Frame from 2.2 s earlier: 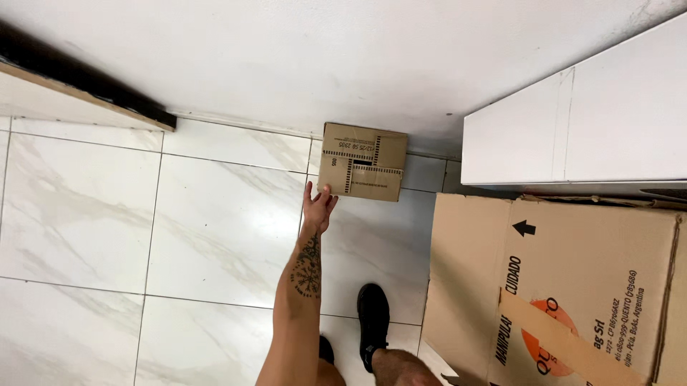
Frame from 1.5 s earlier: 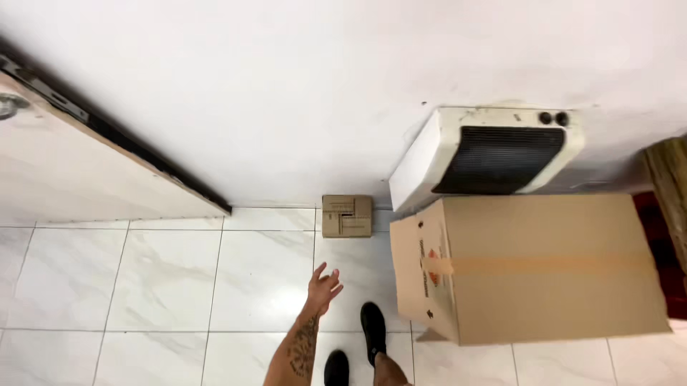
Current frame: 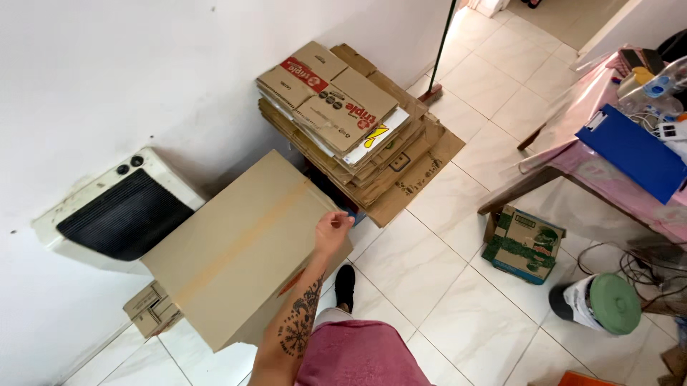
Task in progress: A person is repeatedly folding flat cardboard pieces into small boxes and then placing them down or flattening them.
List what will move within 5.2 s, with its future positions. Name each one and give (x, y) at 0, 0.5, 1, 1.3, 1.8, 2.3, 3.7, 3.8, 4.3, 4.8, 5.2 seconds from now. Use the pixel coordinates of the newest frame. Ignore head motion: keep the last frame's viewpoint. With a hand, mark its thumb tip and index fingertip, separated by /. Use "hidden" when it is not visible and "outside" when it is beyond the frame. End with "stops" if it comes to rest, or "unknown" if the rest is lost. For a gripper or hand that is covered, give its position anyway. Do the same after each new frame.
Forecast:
small cardboard box with red 'triple' print: (325, 98) (325, 98) (325, 98) (329, 97) (326, 98) (277, 180) (250, 240) (246, 240) (235, 235) (230, 229) (230, 230)
left hand: (353, 215)/(345, 213) (383, 151)/(378, 136) (373, 152)/(355, 121) (366, 149)/(355, 113) (340, 131)/(345, 122) (234, 254)/(231, 242) (183, 283)/(175, 278) (177, 275)/(164, 273) (180, 264)/(159, 251) (185, 245)/(190, 228) (188, 244)/(188, 223)

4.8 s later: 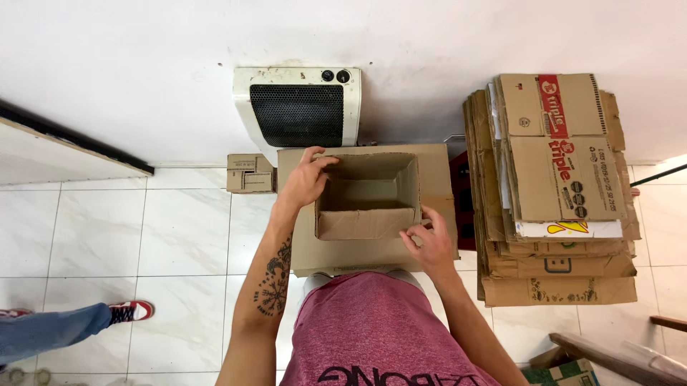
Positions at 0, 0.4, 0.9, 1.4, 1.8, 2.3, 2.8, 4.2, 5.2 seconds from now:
small cardboard box with red 'triple' print: (368, 196) (366, 196) (362, 199) (367, 196) (368, 198) (369, 199) (368, 201) (372, 179) (365, 201)
left hand: (323, 175)/(337, 165) (325, 177)/(338, 159) (319, 175)/(327, 151) (332, 168)/(335, 154) (343, 172)/(331, 167) (346, 179)/(345, 168) (339, 186)/(352, 175) (316, 193)/(315, 177) (323, 199)/(332, 163)
right hand: (403, 231)/(412, 233) (394, 229)/(404, 201) (403, 251)/(408, 244) (390, 205)/(403, 190) (373, 189)/(405, 171) (394, 186)/(409, 183) (411, 183)/(413, 182) (389, 213)/(419, 184) (386, 247)/(391, 238)

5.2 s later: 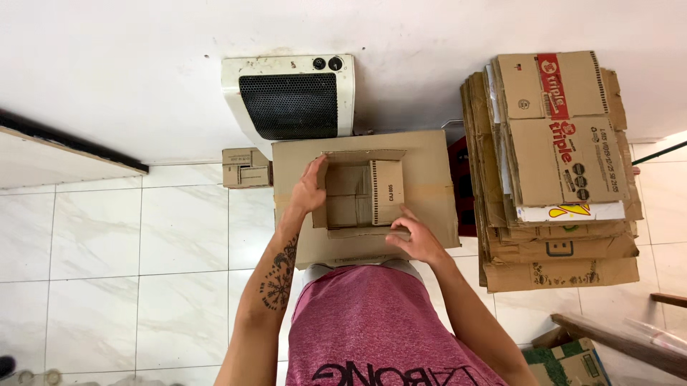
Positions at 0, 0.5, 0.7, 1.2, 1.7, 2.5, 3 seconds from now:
small cardboard box with red 'triple' print: (362, 193) (362, 191) (363, 191) (368, 191) (367, 193) (362, 196) (325, 209)
left hand: (320, 193)/(327, 155) (349, 186)/(339, 153) (349, 167)/(327, 156) (342, 171)/(329, 166) (339, 185)/(320, 168) (340, 205)/(322, 187) (297, 231)/(294, 230)
right hand: (385, 238)/(390, 229) (371, 189)/(391, 166) (367, 188)/(393, 168) (402, 178)/(405, 179) (405, 177)/(406, 181) (389, 196)/(404, 186) (359, 209)/(367, 184)

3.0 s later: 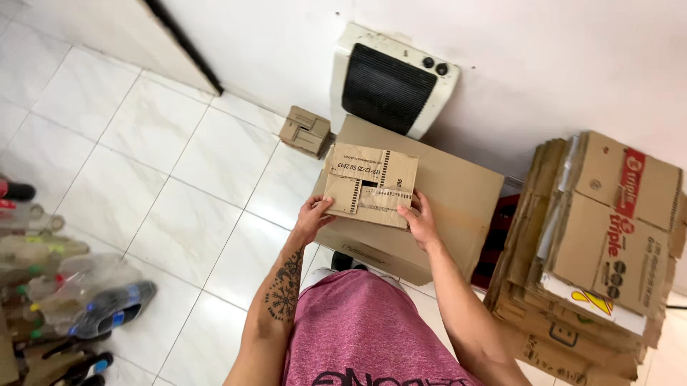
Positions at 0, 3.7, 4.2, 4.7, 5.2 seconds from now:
small cardboard box with red 'triple' print: (370, 186) (304, 119) stops
small cardboard box with red 'triple' print: (618, 220) (618, 220) (629, 215) (624, 220) (628, 232)
left hand: (333, 196)/(328, 196) (537, 225)/(524, 236) (551, 229)/(531, 218) (571, 233)/(546, 211) (549, 241)/(546, 222)

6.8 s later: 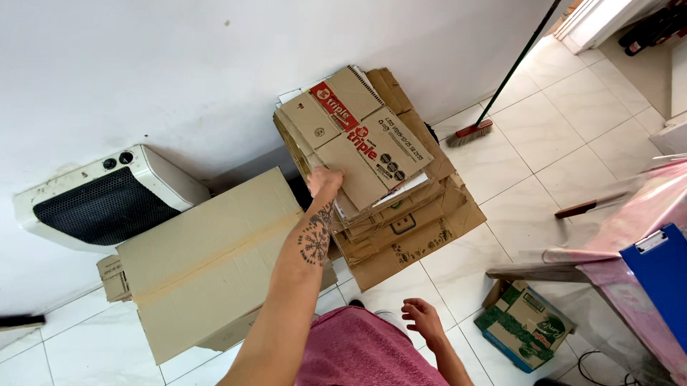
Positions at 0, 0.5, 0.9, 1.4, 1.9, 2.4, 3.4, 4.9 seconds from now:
small cardboard box with red 'triple' print: (354, 137) (356, 139) (353, 138) (354, 141) (274, 252) (206, 276) (171, 280) (193, 286)
left hand: (345, 171)/(322, 174) (345, 191)/(340, 176) (304, 280)/(299, 268) (291, 310)/(287, 300) (140, 321)/(160, 298) (110, 324)/(126, 300) (132, 279)/(137, 274) (170, 271)/(172, 271)
right hand: (406, 304)/(402, 303) (395, 222)/(392, 217) (392, 188)/(395, 183) (377, 182)/(383, 178) (348, 225)/(345, 225) (289, 236)/(285, 226) (251, 286)/(242, 254) (219, 258)/(234, 247)

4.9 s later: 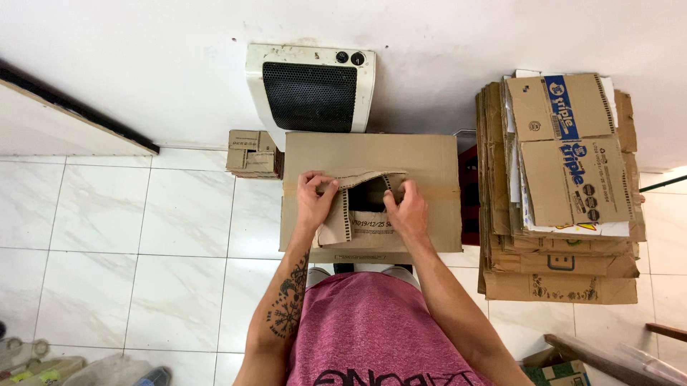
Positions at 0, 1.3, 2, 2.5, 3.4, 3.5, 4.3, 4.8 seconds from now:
small cardboard box with red 'triple' print: (362, 207) (361, 209) (362, 174) (364, 195) (361, 189) (364, 191) (367, 202) (366, 205)
left hand: (338, 180)/(335, 180) (337, 193)/(315, 180) (308, 182)/(306, 165) (326, 206)/(314, 192) (323, 177)/(336, 150) (332, 176)/(338, 150) (345, 178)/(337, 181) (347, 188)/(324, 184)
right hand: (385, 193)/(398, 191) (377, 200)/(403, 187) (391, 205)/(408, 179) (387, 230)/(412, 192) (386, 215)/(396, 194) (388, 210)/(399, 187) (392, 192)/(403, 192) (393, 185)/(400, 192)

